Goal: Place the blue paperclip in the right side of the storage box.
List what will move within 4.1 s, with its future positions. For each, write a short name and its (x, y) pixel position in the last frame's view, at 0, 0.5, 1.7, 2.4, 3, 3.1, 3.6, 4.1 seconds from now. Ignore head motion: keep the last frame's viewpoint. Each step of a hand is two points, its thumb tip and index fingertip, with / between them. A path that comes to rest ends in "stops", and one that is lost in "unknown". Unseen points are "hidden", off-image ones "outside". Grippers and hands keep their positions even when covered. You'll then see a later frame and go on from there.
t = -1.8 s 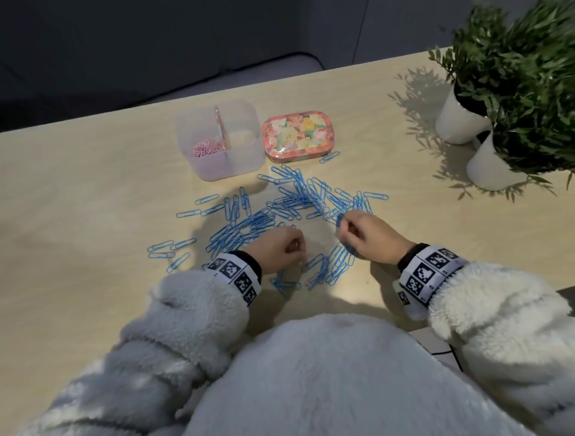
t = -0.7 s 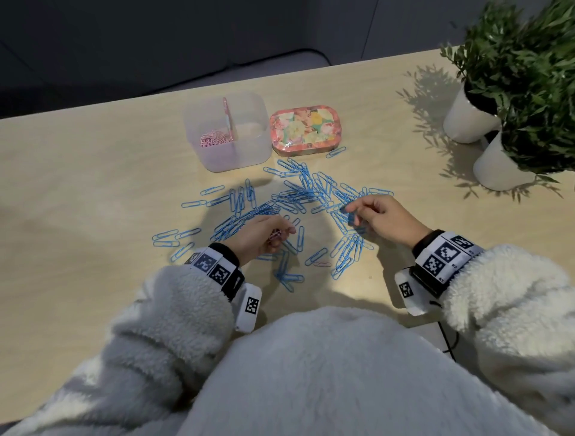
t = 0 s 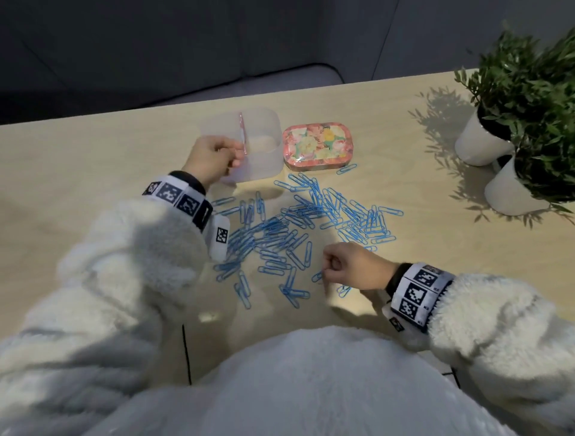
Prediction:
pink paperclip: (301, 209) (279, 154) hidden hidden hidden hidden hidden hidden
bunch of blue paperclips: hidden hidden (361, 226) (349, 222) (341, 192) (330, 171) (263, 142) (263, 142)
bunch of blue paperclips: hidden hidden (169, 249) (221, 250) (233, 249) (233, 239) (239, 162) hidden
left hand: (230, 154)/(243, 151) (202, 128)/(212, 125) (220, 249)/(220, 236) (228, 251)/(222, 244) (234, 247)/(231, 245) (235, 242)/(232, 240) (242, 171)/(238, 174) (262, 124)/(262, 123)
right hand: (328, 273)/(331, 273) (284, 151)/(280, 158) (371, 217)/(355, 216) (336, 228)/(356, 223) (341, 194)/(339, 188) (329, 172)/(328, 165) (272, 121)/(265, 121) (353, 171)/(345, 171)

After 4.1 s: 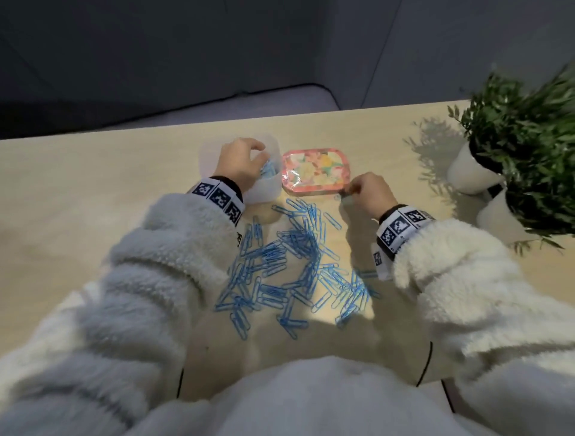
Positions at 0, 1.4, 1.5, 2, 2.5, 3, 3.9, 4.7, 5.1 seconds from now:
bunch of blue paperclips: hidden (302, 219) (299, 206) (269, 154) hidden hidden hidden hidden hidden
bunch of blue paperclips: hidden (281, 232) (275, 234) (265, 224) (265, 160) hidden hidden hidden hidden
bunch of blue paperclips: hidden hidden hidden hidden hidden hidden (274, 240) (266, 173) hidden
left hand: (262, 152)/(262, 151) (274, 229)/(279, 224) (267, 232)/(271, 225) (258, 223)/(260, 222) (256, 148)/(259, 146) (283, 235)/(283, 215) (271, 240)/(273, 238) (266, 156)/(266, 160) (265, 149)/(268, 150)
right hand: (351, 199)/(343, 199) (310, 221)/(310, 226) (307, 202)/(308, 206) (275, 156)/(274, 155) (301, 162)/(287, 160) (343, 228)/(337, 225) (305, 232)/(302, 232) (296, 161)/(284, 161) (350, 222)/(340, 226)

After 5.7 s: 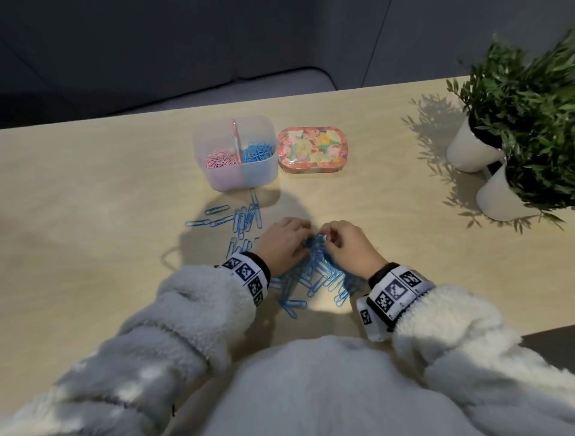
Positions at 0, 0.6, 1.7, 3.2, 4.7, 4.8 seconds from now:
bunch of blue paperclips: (322, 247) (314, 252) (287, 133) hidden hidden hidden
bunch of blue paperclips: hidden hidden hidden (321, 250) (259, 123) (254, 134)
left hand: (310, 252)/(308, 241) (306, 263)/(308, 234) (270, 221)/(267, 222) (314, 263)/(320, 232) (275, 227)/(275, 226) (270, 218)/(268, 218)
right hand: (328, 246)/(322, 240) (317, 269)/(316, 237) (287, 149)/(292, 149) (336, 261)/(333, 249) (258, 127)/(263, 128) (255, 129)/(259, 127)

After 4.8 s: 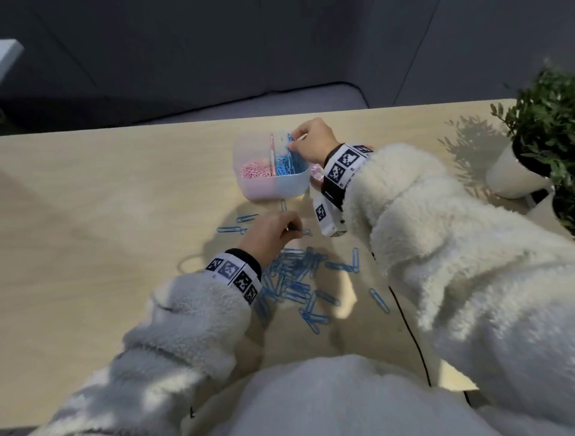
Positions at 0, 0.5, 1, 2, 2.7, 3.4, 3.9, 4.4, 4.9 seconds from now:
blue paperclip: (303, 233) (293, 142) hidden hidden hidden hidden hidden hidden hidden
bunch of blue paperclips: (380, 301) (380, 301) (381, 298) (335, 274) (346, 285) hidden hidden hidden hidden
bunch of blue paperclips: hidden (315, 312) (315, 312) (331, 306) hidden hidden hidden hidden hidden
bunch of blue paperclips: hidden hidden hidden (276, 228) (276, 228) (276, 228) (274, 227) (272, 232) (290, 207)
bunch of blue paperclips: hidden hidden hidden (243, 225) (243, 225) (243, 225) (249, 221) (262, 231) (259, 232)
left hand: (299, 230)/(298, 230) (291, 145)/(288, 145) (313, 243)/(315, 239) (311, 313)/(312, 306) (303, 150)/(294, 139) (227, 232)/(223, 211) (250, 231)/(246, 214) (258, 234)/(253, 231) (255, 237)/(251, 234)
right hand: (291, 144)/(295, 142) (352, 187)/(344, 189) (373, 302)/(390, 293) (339, 275)/(340, 273) (357, 284)/(349, 286) (303, 142)/(295, 136) (264, 227)/(286, 209) (278, 233)/(278, 231) (293, 211)/(293, 209)

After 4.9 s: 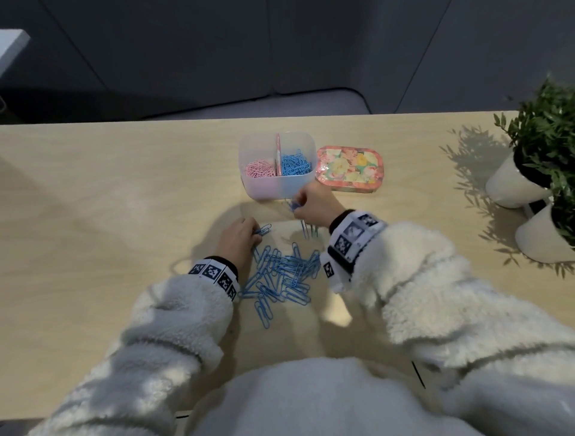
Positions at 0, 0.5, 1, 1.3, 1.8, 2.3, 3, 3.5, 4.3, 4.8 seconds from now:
bunch of blue paperclips: (262, 231) (281, 178) hidden hidden hidden hidden hidden hidden hidden hidden
bunch of blue paperclips: hidden hidden hidden (295, 264) (285, 257) (304, 188) (303, 157) hidden hidden hidden
bunch of blue paperclips: hidden hidden hidden hidden hidden hidden hidden (320, 260) (295, 269) (321, 191)
bunch of blue paperclips: hidden hidden hidden hidden hidden hidden hidden (276, 268) (287, 269) (284, 253)
left hand: (258, 236)/(254, 233) (281, 179)/(275, 182) (294, 172)/(286, 172) (258, 251)/(251, 248) (277, 259)/(274, 253) (265, 244)/(268, 242) (292, 151)/(287, 144) (279, 285)/(270, 252) (287, 270)/(283, 263) (283, 251)/(282, 249)
right hand: (297, 211)/(298, 209) (305, 141)/(296, 140) (328, 195)/(323, 202) (307, 251)/(318, 250) (301, 252)/(294, 248) (311, 189)/(310, 195) (314, 146)/(303, 144) (342, 264)/(352, 257) (304, 266)/(300, 262) (315, 184)/(315, 185)

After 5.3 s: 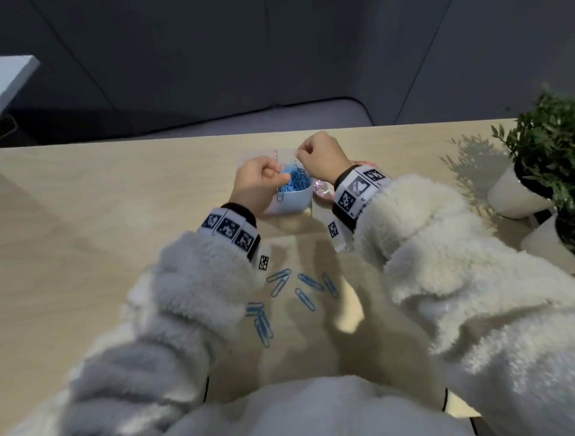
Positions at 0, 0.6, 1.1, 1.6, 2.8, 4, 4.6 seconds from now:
bunch of blue paperclips: (314, 288) (316, 287) (300, 288) (300, 304) (286, 295) hidden (299, 164)
bunch of blue paperclips: (279, 280) (279, 280) (284, 278) (282, 285) (238, 295) (297, 164) hidden
left hand: (287, 177)/(282, 175) (287, 187)/(293, 187) (287, 283)/(279, 270) (277, 281)/(277, 278) (238, 296)/(237, 299) (291, 164)/(286, 166) (239, 173)/(235, 162)
right hand: (300, 152)/(301, 165) (324, 283)/(338, 275) (301, 293)/(305, 283) (310, 297)/(305, 294) (278, 300)/(282, 302) (314, 318)/(317, 309) (303, 164)/(302, 172)

